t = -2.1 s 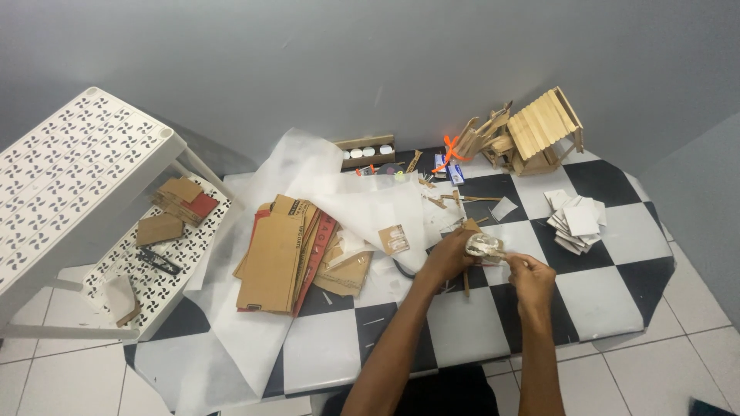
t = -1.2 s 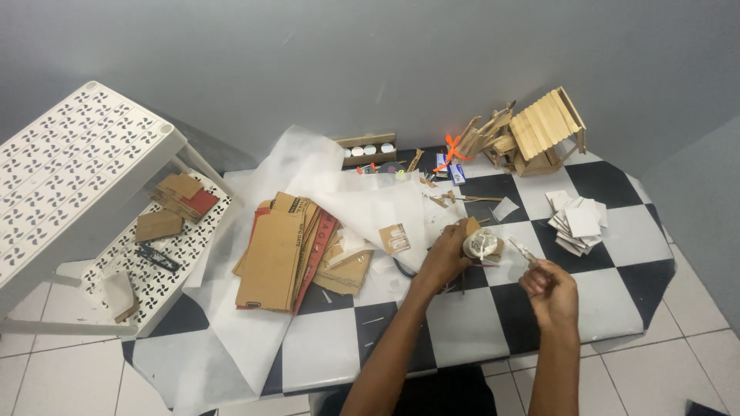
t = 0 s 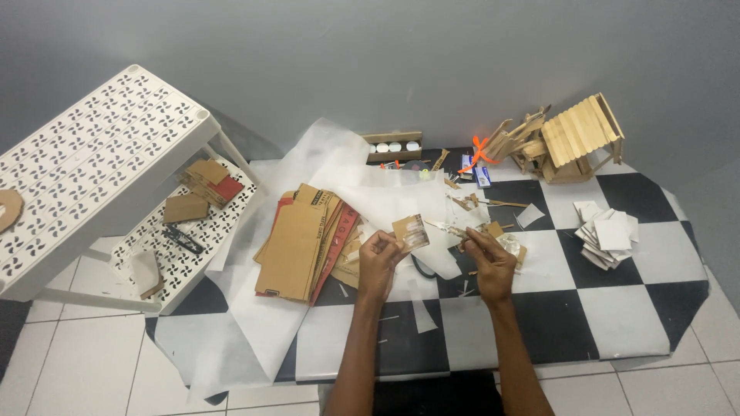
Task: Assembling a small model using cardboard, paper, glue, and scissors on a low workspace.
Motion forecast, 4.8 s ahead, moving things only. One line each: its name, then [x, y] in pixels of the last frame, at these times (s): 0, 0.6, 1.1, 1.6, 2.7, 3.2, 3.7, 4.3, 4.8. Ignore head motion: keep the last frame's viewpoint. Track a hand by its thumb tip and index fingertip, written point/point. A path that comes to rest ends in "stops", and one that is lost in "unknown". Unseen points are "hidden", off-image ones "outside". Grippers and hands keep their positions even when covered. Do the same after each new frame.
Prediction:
flat glue spreader stick: [445, 229] [458, 227] [440, 231] [445, 227] [428, 237] [426, 241] [428, 242] [445, 237] [435, 242]
small square cardboard piece: [410, 232] [418, 235] [419, 232] [416, 233] [411, 231] [410, 223] [404, 222] stops
left hand: [402, 244]/[396, 244] [410, 248]/[400, 226] [411, 246]/[401, 222] [411, 246]/[402, 224] [404, 247]/[395, 223] [403, 240]/[392, 218] [400, 238]/[386, 215] stops
right hand: [467, 242]/[465, 230] [471, 238]/[470, 226] [461, 244]/[457, 240] [463, 240]/[456, 239] [446, 248]/[442, 247] [442, 253]/[438, 249] [444, 256]/[442, 249] [461, 254]/[454, 248] [455, 257]/[450, 253]

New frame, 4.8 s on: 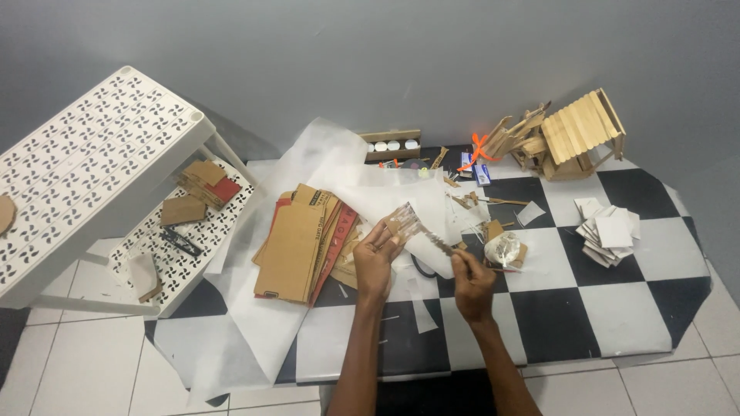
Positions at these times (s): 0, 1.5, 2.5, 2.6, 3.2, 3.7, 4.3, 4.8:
small jar of white glue: [502, 250] [502, 250] [502, 250] [502, 250] [507, 245] [499, 242] [478, 240] [481, 245]
flat glue spreader stick: [437, 240] [447, 223] [532, 240] [529, 246] [519, 252] [517, 251] [503, 240] [504, 243]
small square cardboard piece: [402, 223] [419, 239] [401, 233] [399, 234] [400, 244] stops
left hand: [398, 241]/[384, 218] [411, 252]/[406, 226] [395, 246]/[386, 224] [390, 245]/[380, 223] [497, 258]/[501, 220] [495, 258]/[493, 228] [478, 257]/[473, 226] [479, 265]/[481, 232]
right hand: [457, 256]/[452, 252] [472, 230]/[462, 234] [552, 254]/[547, 252] [548, 259]/[543, 258] [528, 259]/[522, 262] [523, 257]/[518, 260] [519, 248]/[515, 245] [520, 249]/[517, 245]

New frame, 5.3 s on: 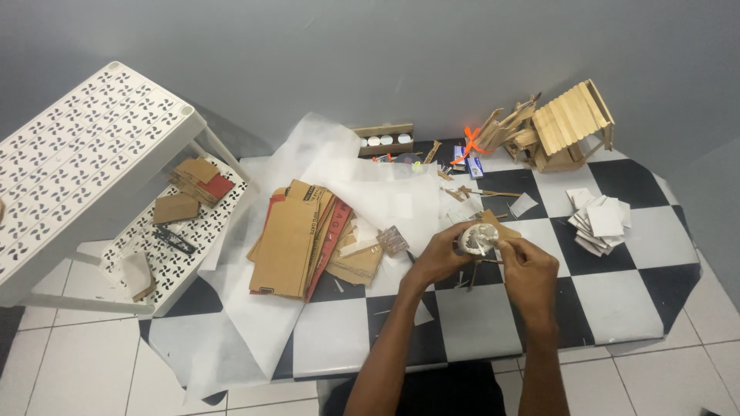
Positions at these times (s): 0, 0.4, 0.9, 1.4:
flat glue spreader stick: [493, 242] [495, 242] [525, 235] [507, 223]
left hand: [478, 257]/[480, 223] [470, 249]/[467, 215] [480, 248]/[476, 220] [443, 241]/[433, 213]
right hand: [505, 245]/[501, 245] [517, 247]/[513, 244] [547, 243]/[541, 240] [529, 242]/[522, 238]

